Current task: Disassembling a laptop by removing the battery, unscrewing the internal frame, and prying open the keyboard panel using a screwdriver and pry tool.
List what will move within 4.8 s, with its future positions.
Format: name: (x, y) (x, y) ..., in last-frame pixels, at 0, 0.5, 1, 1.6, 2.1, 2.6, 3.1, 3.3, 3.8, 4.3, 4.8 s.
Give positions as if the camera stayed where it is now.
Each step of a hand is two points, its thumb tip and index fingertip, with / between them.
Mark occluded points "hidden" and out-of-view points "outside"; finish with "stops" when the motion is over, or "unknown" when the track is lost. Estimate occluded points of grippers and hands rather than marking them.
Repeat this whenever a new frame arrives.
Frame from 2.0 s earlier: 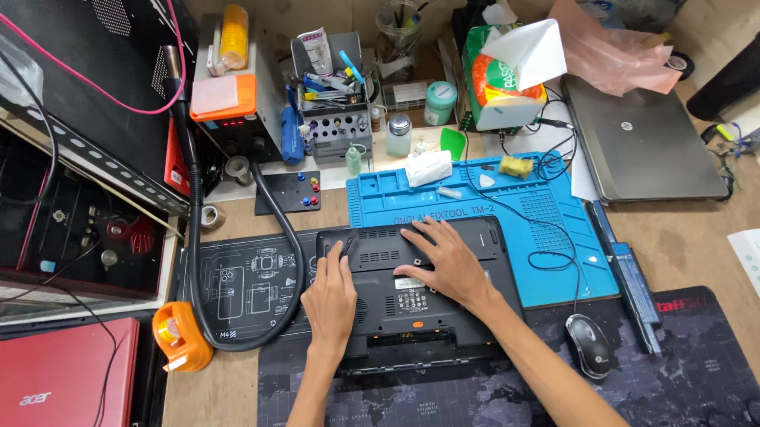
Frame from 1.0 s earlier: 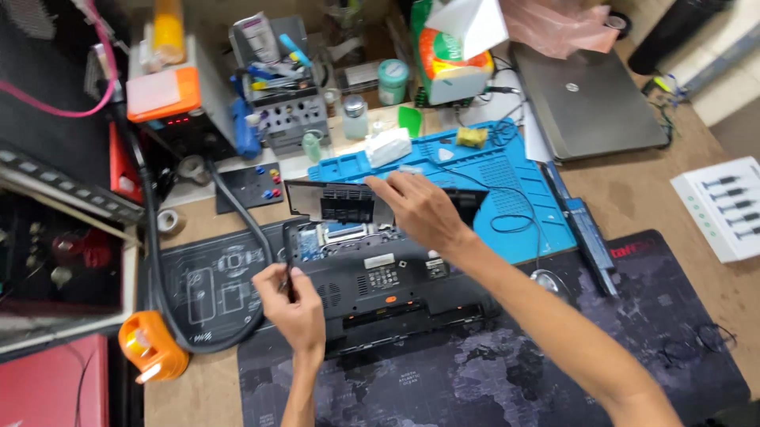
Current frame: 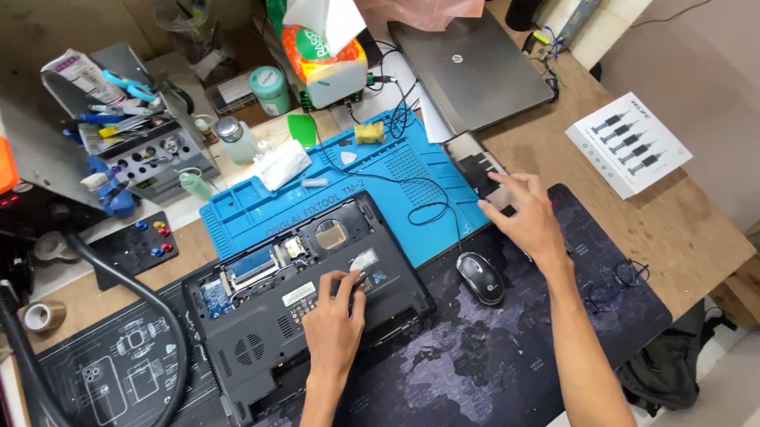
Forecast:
black laptop access cover: (489, 184) (525, 193) stops
thin black screwdriver: (356, 288) (366, 277) (360, 281) (354, 281) (353, 280) (352, 281) (352, 280) (352, 280) (354, 281) (361, 278) (347, 315)
left hand: (357, 288)/(358, 275) (363, 283)/(358, 273) (359, 288)/(355, 274) (360, 286)/(356, 275) (361, 288)/(357, 275) (360, 288)/(356, 274) (360, 289)/(356, 274) (359, 288)/(355, 274) (359, 288)/(355, 274) (361, 284)/(354, 278) (329, 294)/(339, 291)
right hand: (483, 206)/(490, 175) (511, 194)/(512, 171) (468, 294)/(464, 267) (474, 292)/(463, 272) (474, 293)/(465, 270) (475, 291)/(465, 271) (475, 291)/(467, 269) (475, 291)/(466, 269) (474, 289)/(466, 269) (462, 291)/(470, 262) (368, 327)/(341, 328)

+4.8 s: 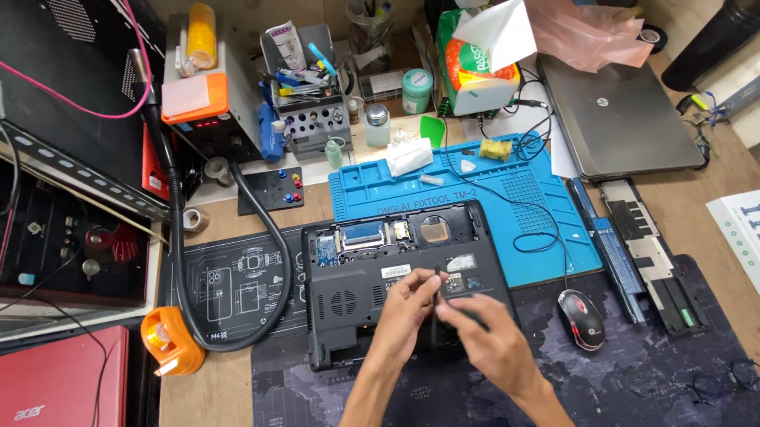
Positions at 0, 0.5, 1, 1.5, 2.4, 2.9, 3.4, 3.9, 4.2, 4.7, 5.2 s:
thin black screwdriver: (449, 302) (426, 279) (425, 212) (325, 177) (350, 161) (343, 147) (309, 117) hidden hidden hidden hidden
blue-handled screwdriver: hidden hidden hidden hidden hidden hidden hidden hidden (295, 136) (375, 135) (490, 203)
left hand: (438, 277)/(447, 279) (393, 272)/(406, 271) (314, 257)/(319, 243) (314, 257)/(316, 239) (313, 256)/(318, 238) (311, 255)/(317, 239) (311, 256)/(318, 239) (310, 255)/(319, 240) (312, 256)/(320, 240) (317, 259)/(321, 243) (334, 261)/(338, 247)
right hand: (462, 321)/(442, 311) (465, 288)/(444, 281) (419, 208)/(422, 203) (336, 155)/(339, 152) (344, 177)/(354, 154) (334, 157)/(336, 153) (305, 119)/(303, 115) (301, 126)/(302, 128) (285, 142)/(293, 131) (367, 140)/(362, 128) (494, 204)/(532, 178)

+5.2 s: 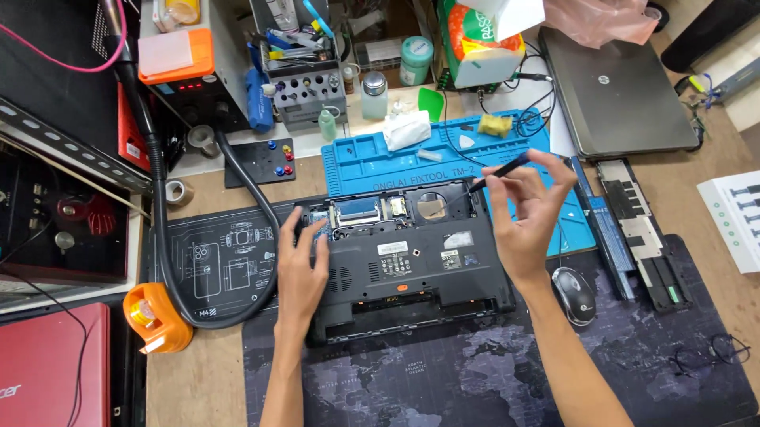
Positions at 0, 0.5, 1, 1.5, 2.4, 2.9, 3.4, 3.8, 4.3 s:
blue-handled screwdriver: (489, 178) (431, 157) (416, 158) (406, 157) (409, 153) (408, 152) (405, 156) (419, 140) (447, 129)
left hand: (323, 238)/(327, 223) (401, 210)/(399, 190) (399, 208)/(398, 191) (390, 201)/(395, 190) (385, 199)/(393, 187) (386, 200)/(393, 187) (387, 201)/(393, 188) (389, 199)/(392, 188) (377, 193)/(379, 193)
right hand: (493, 179)/(535, 151) (431, 162)/(449, 133) (419, 162)/(430, 133) (408, 145)/(418, 133) (405, 152)/(419, 137) (404, 152)/(414, 134) (405, 157)/(410, 136) (422, 136)/(438, 105) (455, 121)/(484, 86)

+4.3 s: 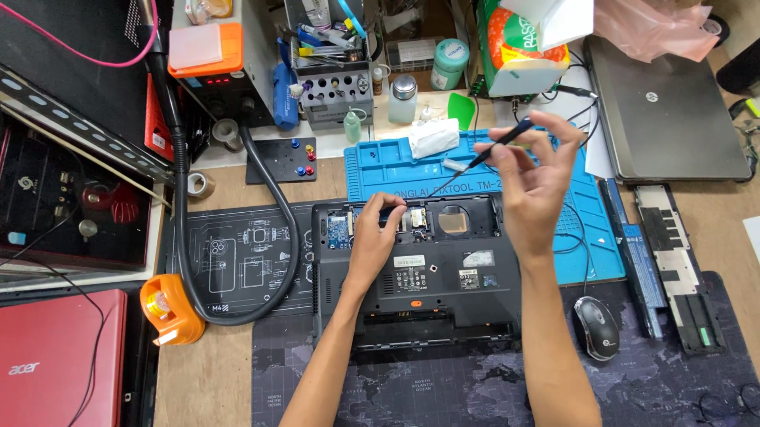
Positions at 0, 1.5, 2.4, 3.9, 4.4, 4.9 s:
blue-handled screwdriver: (487, 154) (545, 139) (533, 146) (558, 217) stops
left hand: (403, 207)/(404, 207) (354, 145)/(355, 148) (356, 167)/(372, 142) (455, 276)/(454, 245) stops
right hand: (497, 146)/(533, 113) (560, 129)/(602, 110) (554, 133)/(596, 114) (561, 210)/(600, 197) (562, 201)/(596, 192) (571, 199)/(591, 192)

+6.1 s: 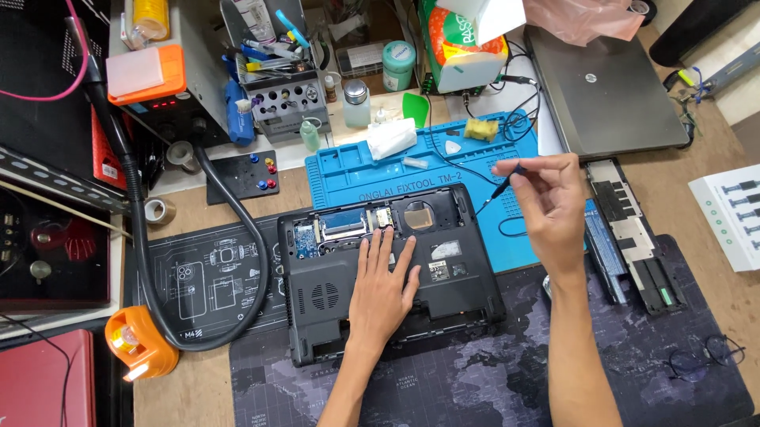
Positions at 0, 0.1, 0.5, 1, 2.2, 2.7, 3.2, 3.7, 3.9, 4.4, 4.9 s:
blue-handled screwdriver: (501, 187) (501, 190) (501, 189) (501, 189) (500, 191) (505, 202) (453, 208) (448, 211) stops
left hand: (419, 267)/(415, 238) (419, 267)/(414, 238) (419, 268)/(414, 238) (413, 266)/(409, 243) (399, 263)/(403, 244) (396, 265)/(397, 243) (385, 260)/(394, 255) (351, 207)/(356, 207) (331, 169)/(331, 167) (315, 167)/(320, 162) (323, 175)/(332, 165)
right hand: (510, 174)/(519, 170) (499, 179)/(521, 166) (508, 176)/(523, 166) (507, 177)/(525, 166) (494, 194)/(523, 167) (529, 192)/(573, 170) (471, 199)/(494, 180) (465, 200)/(486, 177) stops

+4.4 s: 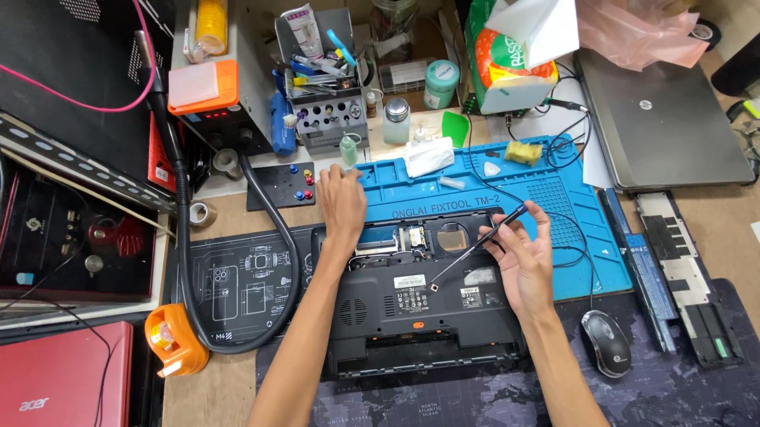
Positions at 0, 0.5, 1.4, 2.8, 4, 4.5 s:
black laptop: (419, 294) (419, 294) (417, 299) (396, 308) stops
blue-handled screwdriver: (486, 238) (484, 238) (364, 208) (274, 212) stops
left hand: (353, 183)/(358, 179) (359, 191)/(369, 181) (318, 265)/(297, 231) stops
right hand: (504, 229)/(528, 205) (503, 229)/(526, 205) (353, 213)/(376, 184) (265, 211)/(263, 198) (272, 211)/(263, 194) (277, 213)/(270, 198)

